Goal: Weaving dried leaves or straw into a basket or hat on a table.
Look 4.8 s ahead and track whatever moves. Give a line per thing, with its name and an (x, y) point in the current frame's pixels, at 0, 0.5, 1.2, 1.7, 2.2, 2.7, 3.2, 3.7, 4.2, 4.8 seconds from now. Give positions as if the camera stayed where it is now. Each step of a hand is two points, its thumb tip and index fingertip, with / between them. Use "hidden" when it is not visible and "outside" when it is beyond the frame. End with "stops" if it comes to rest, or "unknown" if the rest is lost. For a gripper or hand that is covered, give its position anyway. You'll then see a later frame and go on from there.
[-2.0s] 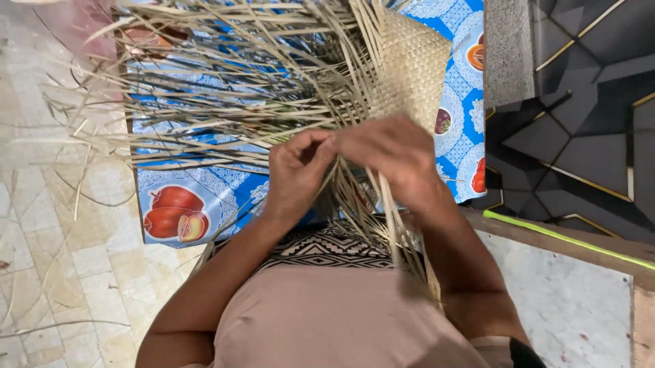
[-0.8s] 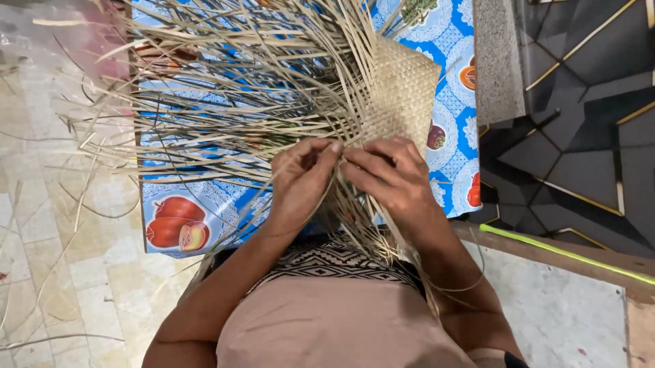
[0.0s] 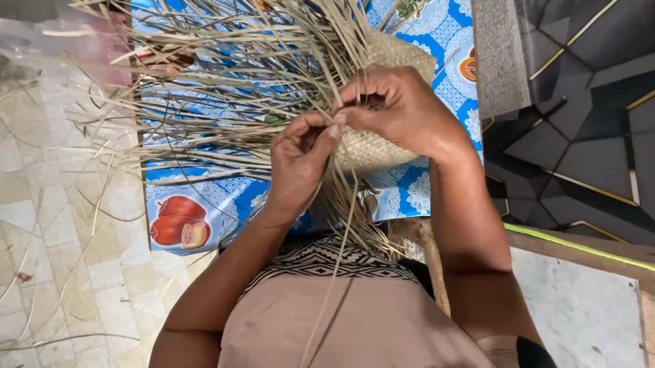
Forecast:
partly woven straw basket with loose strands: (370, 98) (385, 108) (403, 112) (424, 120) (403, 121) (378, 93) (324, 63) (326, 86) (327, 76) (346, 71)
left hand: (336, 128)/(333, 128) (343, 123)/(340, 120) (356, 131)/(356, 140) (384, 150)/(386, 168) (367, 162)/(365, 157) (342, 149)/(336, 158) (312, 100)/(314, 101) (316, 121)/(319, 126) (312, 120)/(312, 121) (318, 112)/(315, 110)
right hand: (334, 113)/(335, 111) (346, 108)/(346, 106) (369, 133)/(367, 132) (385, 123)/(381, 125) (375, 160)/(372, 154) (356, 167)/(344, 168) (327, 117)/(316, 111) (307, 89)/(304, 92) (332, 133)/(319, 138) (300, 37)/(291, 16)

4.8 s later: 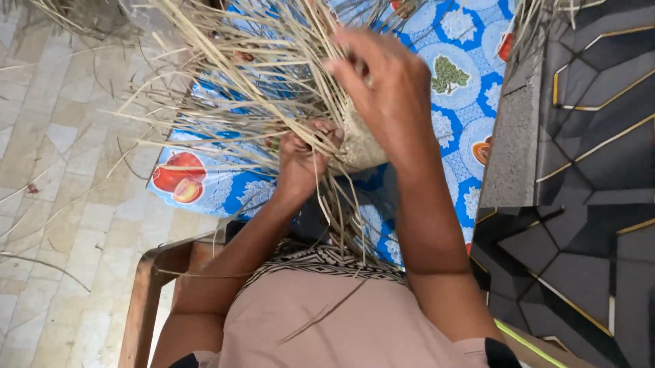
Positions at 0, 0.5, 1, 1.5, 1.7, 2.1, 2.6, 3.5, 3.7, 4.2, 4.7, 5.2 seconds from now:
partly woven straw basket with loose strands: (362, 106) (360, 101) (364, 106) (355, 95) (361, 93) (360, 81) (363, 94) (359, 91) stops
left hand: (331, 135)/(330, 132) (338, 132)/(339, 135) (347, 132)/(348, 137) (338, 123)/(328, 143) (347, 132)/(316, 146) (345, 116)/(336, 115) (339, 128)/(339, 96) (313, 127)/(314, 140) (310, 129)/(312, 139) (311, 142)/(313, 149) (312, 142)/(319, 136) (317, 143)/(322, 134)
right hand: (331, 62)/(330, 44) (343, 151)/(335, 139) (305, 175)/(317, 155) (505, 134)/(540, 116) (394, 113)/(383, 113) (345, 111)/(337, 101) (241, 178)/(232, 182) (380, 157)/(366, 99) (366, 159)/(351, 100) (353, 158)/(333, 107) (314, 128)/(306, 123) (315, 122)/(308, 122)

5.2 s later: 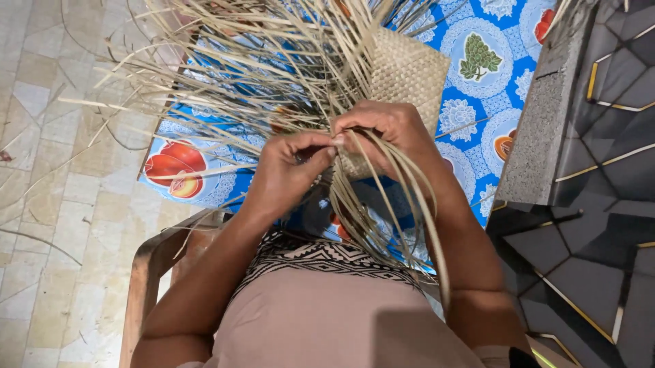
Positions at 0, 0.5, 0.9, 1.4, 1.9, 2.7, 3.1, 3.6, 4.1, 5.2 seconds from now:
left hand: (336, 149)/(341, 138) (328, 139)/(332, 130) (334, 135)/(333, 131) (340, 130)/(336, 125) (341, 134)/(342, 140) (348, 131)/(349, 142) (348, 126)/(335, 142) (349, 139)/(350, 140) (341, 118)/(340, 122) (351, 132)/(352, 134)
right hand: (338, 130)/(330, 129) (328, 157)/(327, 157) (317, 110)/(313, 116) (343, 129)/(332, 113) (337, 115)/(321, 106) (345, 136)/(343, 131) (344, 127)/(342, 117) (350, 103)/(329, 86) (348, 132)/(339, 130) (340, 106)/(343, 108)

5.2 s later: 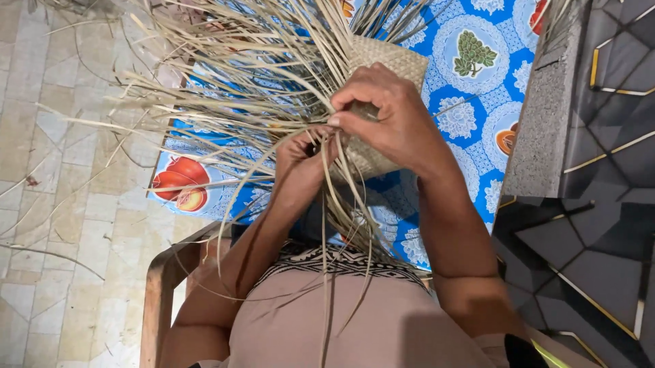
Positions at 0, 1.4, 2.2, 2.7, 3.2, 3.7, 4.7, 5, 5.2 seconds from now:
partly woven straw basket with loose strands: (368, 96) (360, 91) (381, 84) (376, 85) (373, 86) (377, 89) (370, 89) stops
left hand: (344, 138)/(346, 140) (341, 107)/(339, 111) (295, 116)/(286, 119) (356, 116)/(350, 110) (351, 109)/(340, 102) (334, 117)/(325, 108) (325, 136)/(327, 150) (322, 144)/(328, 144) (317, 147)/(328, 141)
right hand: (330, 114)/(334, 116) (623, 139)/(598, 136) (501, 103)/(522, 82) (363, 111)/(357, 105) (352, 110)/(355, 108) (259, 191)/(247, 184) (342, 144)/(326, 128) (327, 130)/(321, 129) (325, 127)/(320, 127)

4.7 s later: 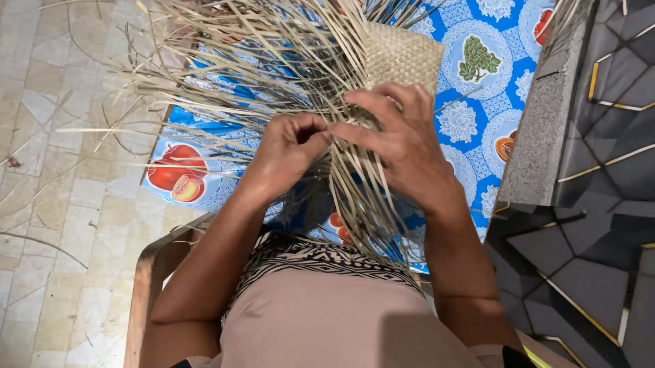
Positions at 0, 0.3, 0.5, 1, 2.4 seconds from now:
left hand: (332, 133)/(333, 147) (329, 141)/(335, 141) (324, 143)/(336, 138) (339, 140)/(346, 131) (342, 130)/(346, 130)
right hand: (350, 142)/(335, 125) (336, 126)/(330, 126) (334, 124)/(328, 124) (335, 126)/(332, 124) (347, 144)/(341, 140)

